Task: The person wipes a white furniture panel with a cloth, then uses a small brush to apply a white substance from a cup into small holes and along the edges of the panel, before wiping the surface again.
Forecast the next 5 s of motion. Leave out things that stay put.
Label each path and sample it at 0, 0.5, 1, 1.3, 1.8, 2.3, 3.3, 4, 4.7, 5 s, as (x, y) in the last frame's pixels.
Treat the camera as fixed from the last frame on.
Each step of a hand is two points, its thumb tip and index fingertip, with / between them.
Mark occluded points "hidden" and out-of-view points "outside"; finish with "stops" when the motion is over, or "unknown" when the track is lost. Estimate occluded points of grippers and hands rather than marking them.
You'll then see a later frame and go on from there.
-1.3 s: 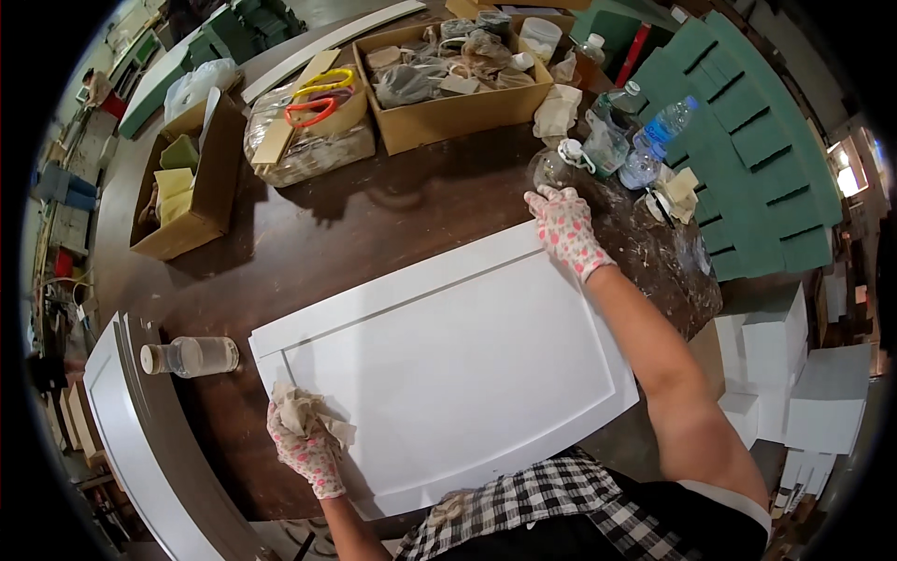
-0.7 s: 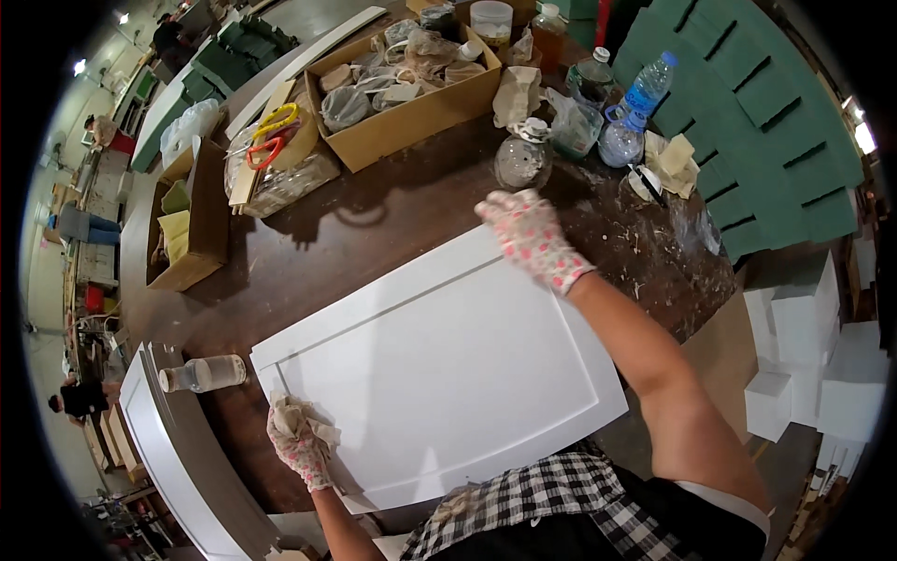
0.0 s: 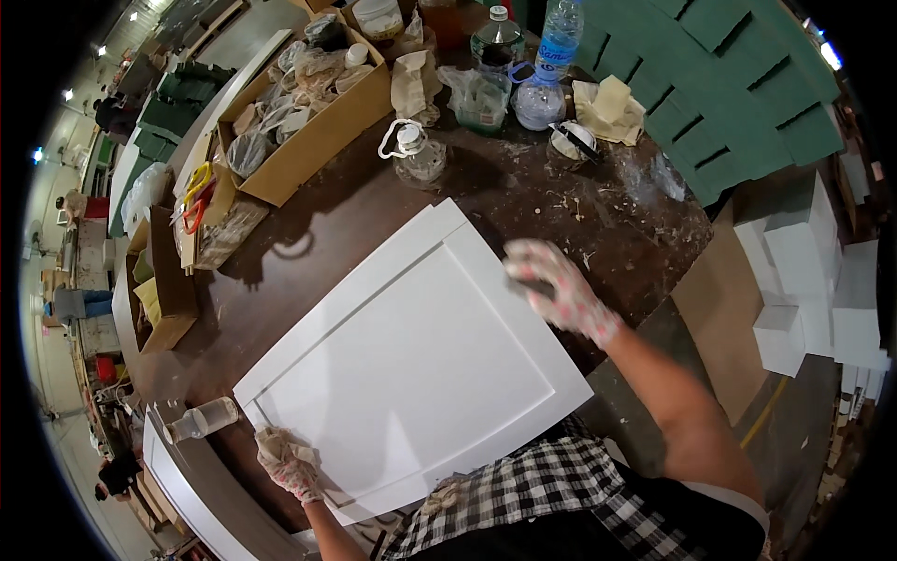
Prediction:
white cabinet door panel: (409, 367) (407, 370) (405, 368) (397, 371) (411, 364) (413, 371) (393, 348) (371, 386) (323, 452) (336, 396)
crumpled beige cloth: (287, 450) (284, 447) (291, 452) (292, 446) (288, 445) (276, 448) (291, 427) (298, 425) (372, 481) (425, 470)
small dark sanding block: (533, 286) (443, 205) (540, 288) (503, 260) (444, 218) (584, 398) hidden hidden (313, 462) (300, 482)
left hand: (277, 443)/(266, 436) (276, 440)/(266, 435) (287, 445)/(270, 440) (289, 442)/(270, 435) (285, 444)/(269, 434) (274, 442)/(259, 429) (283, 431)/(262, 417) (289, 432)/(263, 415) (362, 486)/(348, 472) (418, 475)/(410, 459)
right hand: (528, 291)/(512, 271) (454, 221)/(436, 197) (541, 292)/(528, 263) (350, 278)/(349, 265) (453, 223)/(423, 208) (591, 409)/(579, 391) (449, 476)/(434, 465) (355, 520)/(332, 515) (326, 472)/(308, 466) (333, 494)/(311, 500)

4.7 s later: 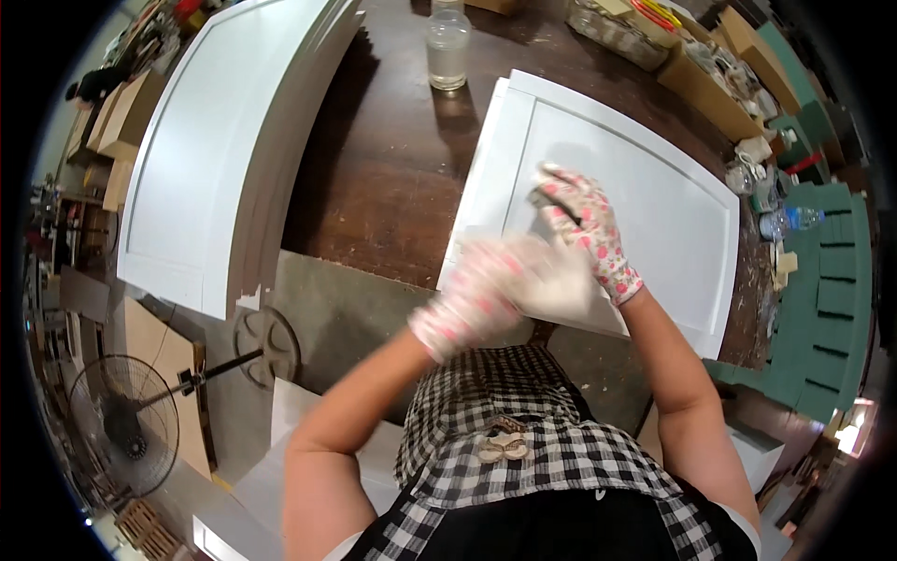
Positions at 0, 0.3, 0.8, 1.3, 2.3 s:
white cabinet door panel: (617, 210) (604, 195) (596, 197) (598, 199) (610, 227)
crumpled beige cloth: (558, 283) (578, 323) (585, 328) (571, 322) (555, 324)
small dark sanding block: (551, 205) (463, 205) hidden hidden (539, 105)
left hand: (526, 280)/(537, 253) (565, 323)/(567, 302) (561, 332)/(572, 310) (557, 339)/(569, 313) (538, 342)/(558, 316)
right hand: (539, 227)/(529, 202) (478, 257)/(446, 235) (474, 268)/(445, 259) (477, 179)/(454, 163) (546, 124)/(533, 97)

